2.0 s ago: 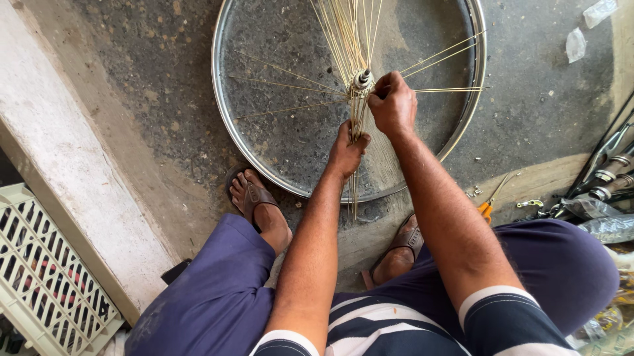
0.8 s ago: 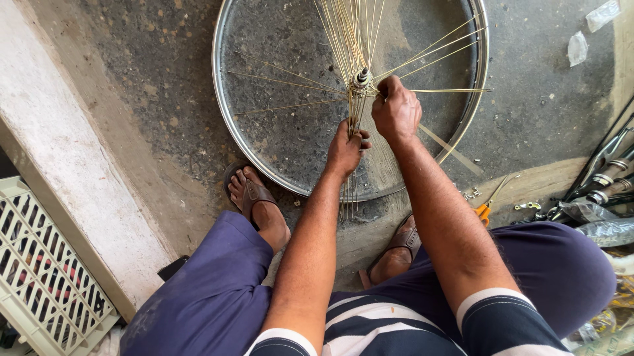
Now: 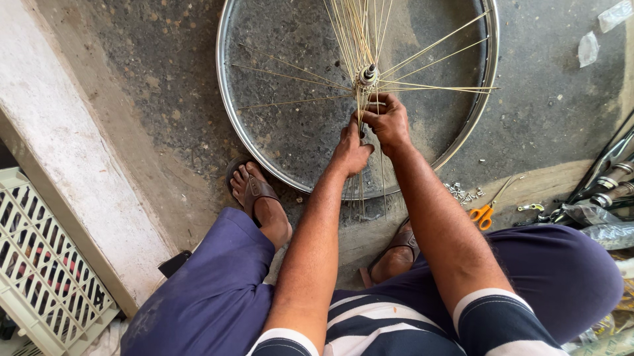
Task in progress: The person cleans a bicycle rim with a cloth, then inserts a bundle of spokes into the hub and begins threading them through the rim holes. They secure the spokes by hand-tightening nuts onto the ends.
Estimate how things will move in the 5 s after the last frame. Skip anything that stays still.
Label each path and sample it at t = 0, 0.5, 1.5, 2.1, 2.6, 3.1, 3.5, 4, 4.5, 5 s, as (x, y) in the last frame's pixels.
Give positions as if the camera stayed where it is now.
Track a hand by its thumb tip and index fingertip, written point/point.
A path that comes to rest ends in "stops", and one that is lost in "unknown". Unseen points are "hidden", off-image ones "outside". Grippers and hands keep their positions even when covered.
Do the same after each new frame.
silver bicycle rim: (358, 67) (358, 67) (358, 67) (358, 67) (358, 67) (345, 108) (348, 125) stops
wheel hub with brass-coloured spokes: (368, 78) (367, 80) (360, 80) (355, 80) (365, 78) (361, 93) (356, 115) (359, 116) (354, 112) (354, 113)
left hand: (368, 149)/(351, 109) (351, 137)/(346, 118) (348, 112)/(338, 104) (363, 130)/(362, 125) (377, 145)/(366, 116) (378, 146)/(365, 138) (373, 147)/(356, 128) (370, 143)/(354, 119) (368, 147)/(351, 124) (370, 148)/(353, 125)
right hand: (360, 113)/(369, 98) (374, 110)/(382, 94) (363, 159)/(361, 155) (372, 151)/(354, 158) (399, 144)/(406, 131) (415, 171)/(421, 174) (426, 177)/(431, 176) stops

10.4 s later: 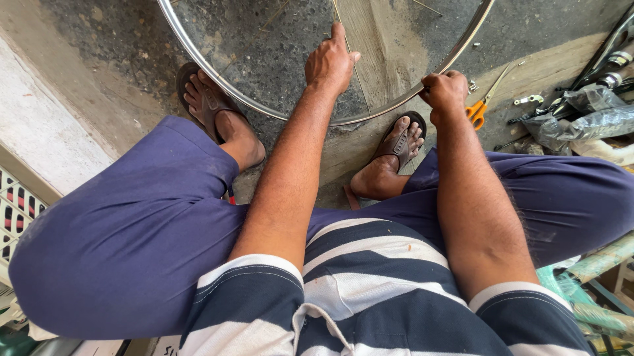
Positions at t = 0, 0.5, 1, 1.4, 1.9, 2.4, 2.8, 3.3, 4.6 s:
silver bicycle rim: (326, 24) outside outside outside outside outside outside outside outside
wheel hub with brass-coloured spokes: (335, 6) outside outside outside outside outside outside outside outside
handful of small silver spoke nuts: (473, 86) (473, 86) (473, 86) (473, 86) (478, 76) (501, 109) (495, 120) (495, 142) (409, 94)
left hand: (356, 54)/(334, 27) (350, 76)/(365, 33) (335, 71)/(373, 37) (342, 74)/(375, 33) (346, 74)/(381, 22) (347, 72)/(385, 19) (348, 68)/(385, 20) (380, 69)/(388, 14) (341, 58)/(365, 17)
right hand: (426, 78)/(431, 78) (442, 24)/(444, 24) (552, 14)/(577, 1) (419, 103)/(453, 80) (418, 100)/(414, 75) (438, 122)/(436, 103) (433, 113)/(432, 108) (442, 122)/(440, 111) (402, 80)/(403, 76)

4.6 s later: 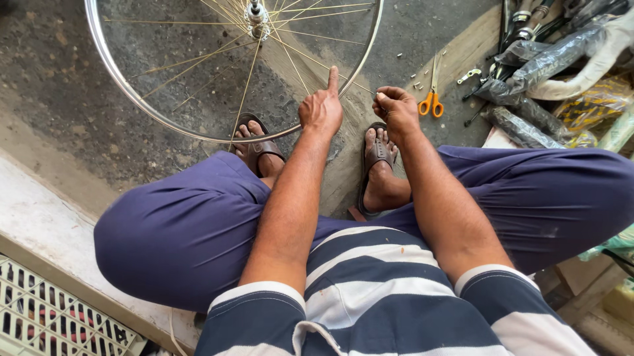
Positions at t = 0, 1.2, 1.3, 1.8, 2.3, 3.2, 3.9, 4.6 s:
left hand: (322, 102)/(327, 65) (325, 102)/(327, 64) (325, 102)/(327, 64) (327, 102)/(326, 63) (344, 97)/(332, 95) (347, 95)/(336, 97) stops
right hand: (380, 95)/(379, 91) (378, 91)/(377, 91) (378, 91)/(376, 92) (381, 80)/(376, 98) (379, 78)/(377, 90) (384, 73)/(378, 93) stops

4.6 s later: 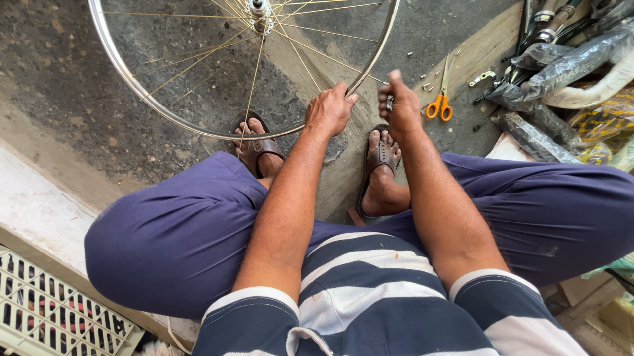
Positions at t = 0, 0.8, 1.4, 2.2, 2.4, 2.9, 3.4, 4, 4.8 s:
silver bicycle rim: (244, 30) (239, 37) (240, 38) (242, 35) (243, 38) (244, 39) (242, 42) (241, 46) (247, 36)
wheel hub with brass-coloured spokes: (260, 14) (251, 24) (254, 25) (253, 23) (252, 25) (253, 26) (252, 27) (251, 30) (255, 24)
handful of small silver spoke nuts: (389, 103) (385, 131) (374, 129) (370, 129) (369, 132) (367, 136) (365, 135) (366, 133) (370, 129)
left hand: (355, 98)/(344, 97) (354, 113)/(356, 73) (350, 107)/(357, 72) (352, 107)/(356, 71) (352, 106)/(356, 72) (352, 106)/(358, 74) (350, 106)/(356, 72) (349, 105)/(355, 72) (363, 107)/(357, 79)
right hand: (391, 75)/(385, 91) (381, 116)/(381, 112) (365, 120)/(362, 113) (372, 105)/(369, 118) (368, 105)/(366, 120) (368, 110)/(365, 122) (366, 108)/(363, 122) (369, 106)/(363, 122) (379, 99)/(366, 118)

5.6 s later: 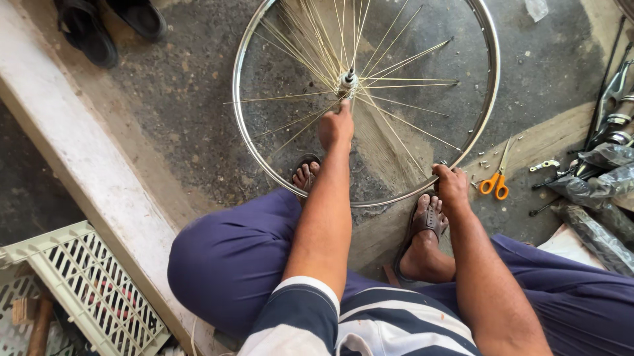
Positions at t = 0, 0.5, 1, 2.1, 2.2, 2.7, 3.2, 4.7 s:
silver bicycle rim: (367, 77) (365, 80) (362, 81) (347, 105) (341, 104) (330, 109) (328, 110) (334, 104)
wheel hub with brass-coloured spokes: (348, 84) (350, 81) (351, 83) (347, 88) (343, 88) (341, 92) (337, 93) (342, 88)
handful of small silver spoke nuts: (444, 178) (446, 179) (440, 183) (468, 179) (472, 179) (457, 185) (431, 188) (433, 184)
left hand: (345, 99)/(344, 118) (331, 78)/(333, 73) (287, 69)/(270, 82) (411, 166)/(403, 167) (412, 163)/(405, 164) (415, 167)/(409, 170) stops
right hand: (437, 166)/(436, 174) (440, 165)/(437, 174) (432, 169)/(432, 177) (470, 161)/(467, 160) (474, 165)/(471, 160) (458, 169)/(460, 167) (423, 180)/(422, 176) (417, 181)/(419, 178)

